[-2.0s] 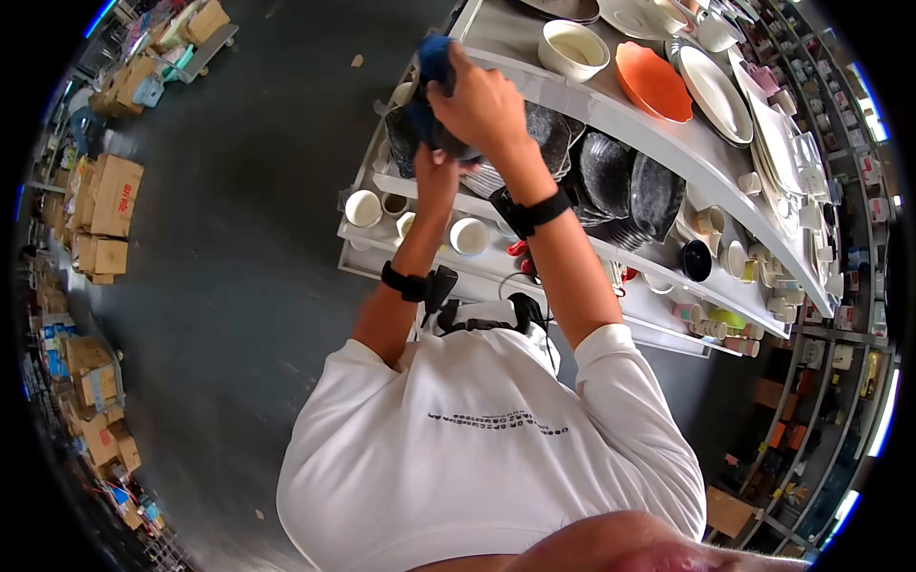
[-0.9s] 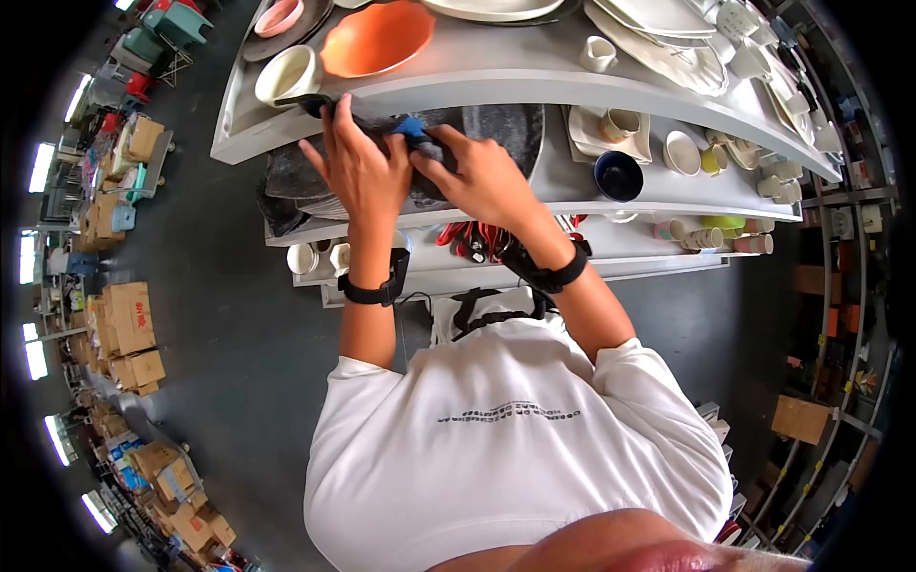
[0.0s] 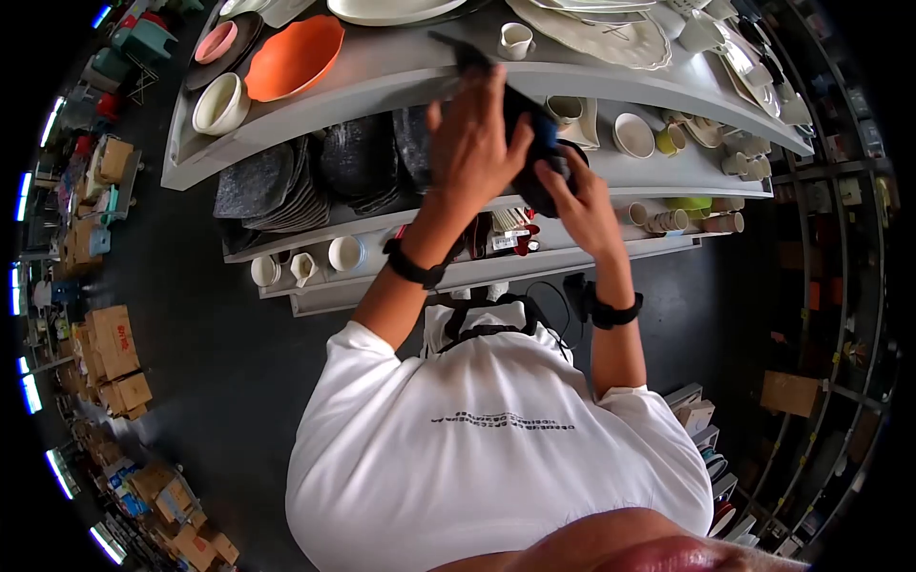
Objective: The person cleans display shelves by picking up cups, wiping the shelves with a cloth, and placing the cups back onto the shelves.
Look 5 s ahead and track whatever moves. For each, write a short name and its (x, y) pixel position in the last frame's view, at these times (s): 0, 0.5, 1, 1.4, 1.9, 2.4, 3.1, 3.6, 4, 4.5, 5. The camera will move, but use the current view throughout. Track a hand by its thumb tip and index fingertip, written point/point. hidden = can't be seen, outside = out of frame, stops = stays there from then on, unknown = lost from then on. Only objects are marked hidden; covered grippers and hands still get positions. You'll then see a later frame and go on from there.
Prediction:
dark grey and blue cloth: (541, 136) (448, 131) (638, 134) (744, 146) (671, 88) (688, 94) (776, 129) (710, 100) (708, 106) (773, 132) (807, 147)
left hand: (508, 118)/(474, 66) (447, 122)/(418, 69) (631, 121)/(619, 71) (717, 144)/(719, 107) (663, 136)/(662, 105) (685, 128)/(682, 116) (766, 157)/(767, 139) (709, 130)/(705, 115) (691, 111)/(679, 99) (764, 142)/(773, 132) (800, 164)/(807, 154)
right hand: (525, 169)/(531, 154) (475, 181)/(480, 167) (643, 166)/(634, 156) (733, 165)/(755, 158) (681, 132)/(687, 113) (698, 128)/(707, 122) (779, 154)/(782, 148) (719, 139)/(728, 126) (723, 134)/(729, 125) (774, 151)/(779, 146) (806, 162)/(807, 156)

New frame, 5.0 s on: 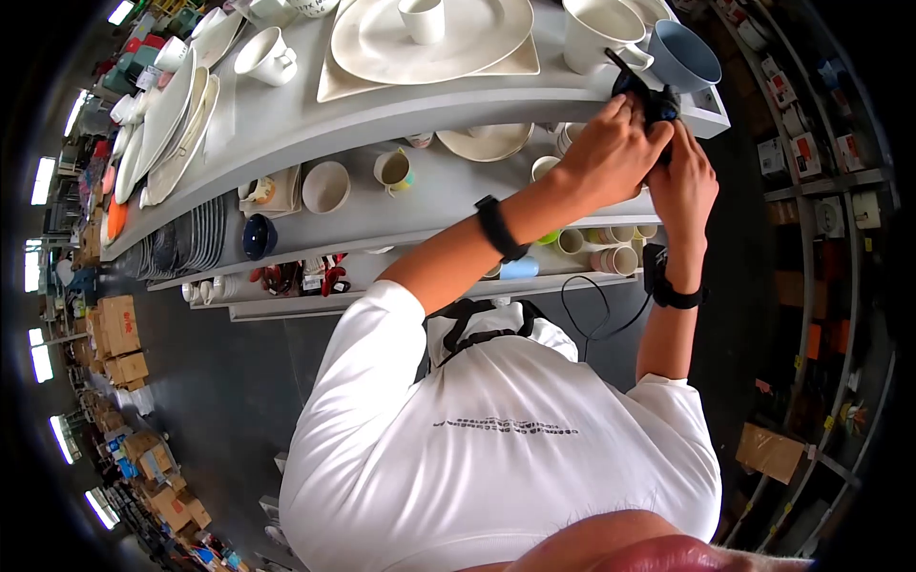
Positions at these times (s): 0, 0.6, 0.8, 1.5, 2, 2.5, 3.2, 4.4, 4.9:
dark grey and blue cloth: (655, 107) (443, 108) (426, 109) (706, 114) (751, 200) (707, 127) (735, 168) (663, 240) (637, 245)
left hand: (633, 155)/(648, 125) (444, 168)/(436, 131) (433, 167)/(422, 130) (690, 150)/(706, 133) (726, 218)/(733, 197) (776, 438)/(842, 443) (693, 466)/(673, 467) (683, 427)/(696, 402) (698, 425)/(716, 390)
right hand: (657, 147)/(660, 130) (458, 170)/(454, 148) (451, 170)/(451, 149) (701, 150)/(713, 147) (753, 207)/(764, 191) (732, 145)/(729, 109) (732, 178)/(747, 158) (672, 226)/(683, 216) (649, 223)/(655, 211)

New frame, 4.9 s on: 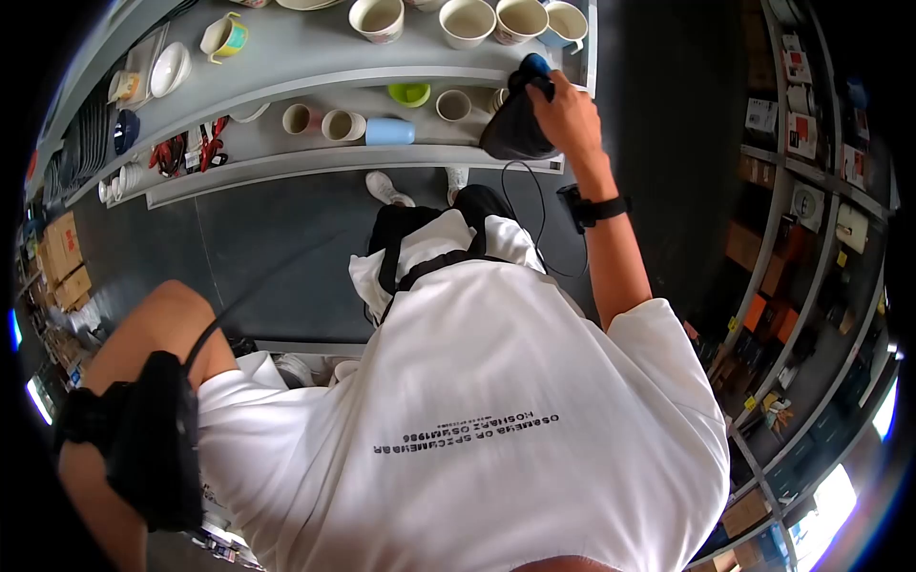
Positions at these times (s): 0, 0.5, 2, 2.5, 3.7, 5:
dark grey and blue cloth: (518, 117) (512, 122) (256, 198) (224, 221) (220, 207) (333, 104)
pink cup: (299, 119) (299, 119) (299, 119) (219, 152) (187, 207) (228, 216)
left hand: (357, 471)/(372, 441) (218, 470)/(200, 451) (249, 215)/(250, 204) (223, 213)/(220, 207) (200, 205)/(192, 188) (232, 215)/(222, 200)
right hand: (538, 90)/(558, 80) (530, 81)/(552, 83) (292, 146)/(308, 101) (227, 171)/(223, 129) (226, 209)/(214, 184) (326, 111)/(337, 88)

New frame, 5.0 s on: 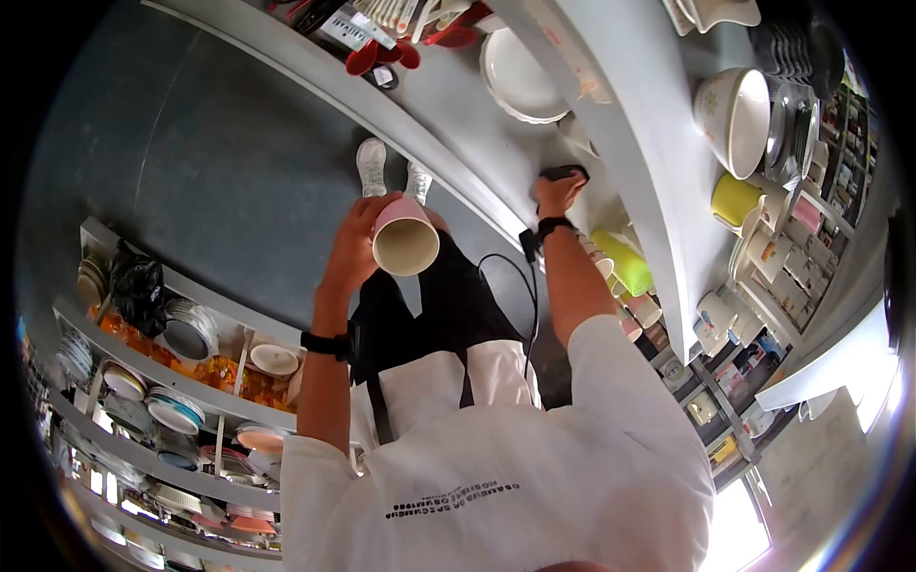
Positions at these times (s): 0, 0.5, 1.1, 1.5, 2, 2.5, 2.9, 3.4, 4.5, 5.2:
dark grey and blue cloth: (564, 174) (499, 159) (470, 117) (541, 184) (429, 100) (474, 134) (475, 143) (528, 303) (520, 353) (507, 366)
pink cup: (405, 237) (419, 262) (408, 269) (479, 303) (418, 318) (396, 260) (379, 210) (483, 126) (503, 137) (503, 137)
left hand: (402, 231)/(400, 191) (425, 259)/(419, 225) (410, 271)/(394, 216) (472, 317)/(468, 254) (418, 320)/(410, 267) (399, 265)/(380, 215) (396, 209)/(385, 158) (479, 154)/(477, 120) (442, 141)/(446, 115) (554, 259)/(593, 231)
right hand: (550, 170)/(582, 167) (506, 179)/(502, 148) (472, 149)/(485, 120) (517, 189)/(544, 171) (445, 129)/(430, 106) (463, 144)/(460, 118) (472, 175)/(485, 144) (533, 322)/(544, 303) (522, 364)/(536, 349) (504, 383)/(520, 364)

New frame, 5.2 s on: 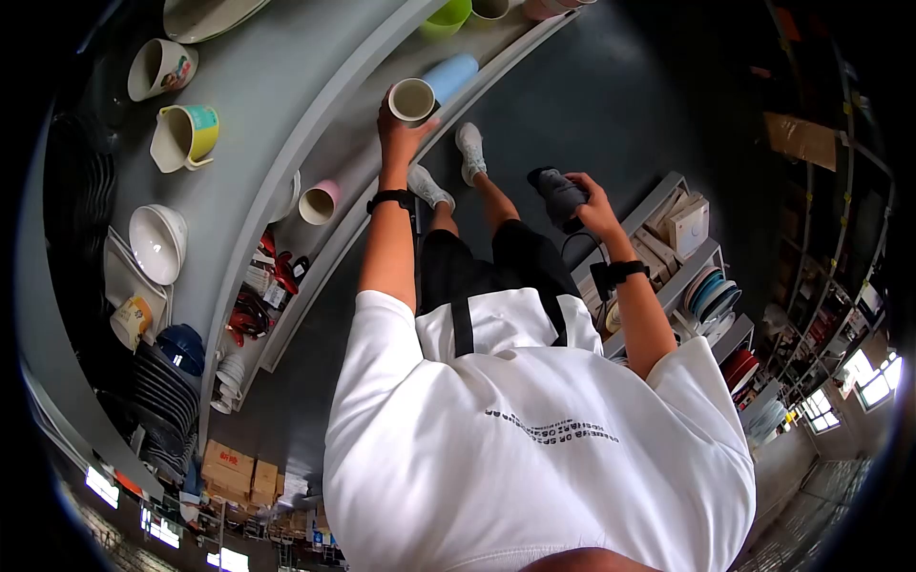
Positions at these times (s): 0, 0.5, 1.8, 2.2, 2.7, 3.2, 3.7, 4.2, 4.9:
dark grey and blue cloth: (558, 196) (551, 170) (442, 125) (445, 155) (394, 194) (398, 192) (399, 190) (405, 168) (409, 118)
stack of white cups: (412, 100) (403, 100) (369, 230) (352, 239) (319, 213) (335, 191) (346, 178) (339, 174) (336, 170)
light blue cup: (452, 76) (452, 76) (441, 70) (398, 138) (354, 159) (346, 159) (355, 150) stops
left hand: (435, 121)/(392, 85) (431, 103)/(406, 96) (407, 208)/(354, 199) (390, 206)/(334, 196) (355, 184)/(312, 178) (366, 174)/(328, 165) (375, 167)/(335, 159) (371, 154)/(332, 156) (369, 160)/(330, 157)
right hand: (578, 206)/(567, 175) (573, 184)/(554, 156) (423, 96)/(440, 95) (413, 130)/(429, 127) (361, 176)/(376, 172) (367, 179)/(375, 168) (380, 171)/(369, 142) (388, 159)/(390, 131) (389, 144)/(365, 129)

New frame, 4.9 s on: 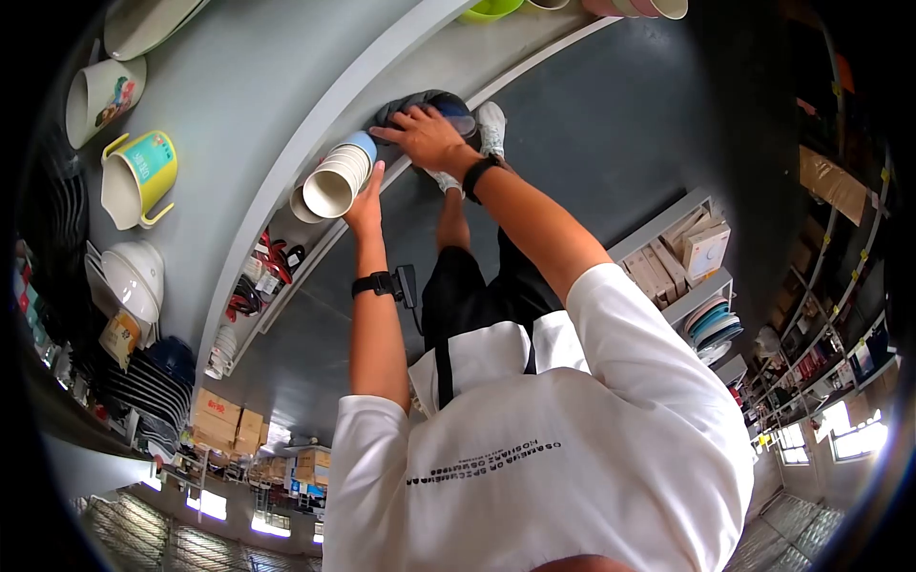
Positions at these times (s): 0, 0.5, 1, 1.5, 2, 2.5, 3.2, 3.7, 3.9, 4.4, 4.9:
dark grey and blue cloth: (429, 114) (485, 52) (371, 87) (490, 52) (489, 53) (492, 49) (409, 80) (434, 2) (465, 13) outside (410, 5)
stack of green cups: (491, 9) (491, 9) (491, 9) (491, 9) (491, 9) outside (469, 182) (475, 176) (462, 173) (447, 171) (460, 191)
left hand: (378, 162)/(332, 155) (379, 165)/(346, 160) (377, 168)/(353, 166) (383, 169)/(353, 172) (477, 60)/(410, 35) (509, 19)/(483, 2) (479, 194)/(438, 154) (477, 191)/(443, 152) (465, 191)/(430, 150) (447, 194)/(415, 151) (453, 210)/(432, 162)
right hand: (403, 143)/(377, 123) (496, 66)/(481, 42) (380, 94)/(364, 79) (501, 61)/(499, 49) (500, 65)/(495, 39) (504, 67)/(495, 40) (402, 98)/(377, 97) (432, 16)/outside (454, 36)/(454, 9) (442, 6)/outside (414, 8)/(408, 7)

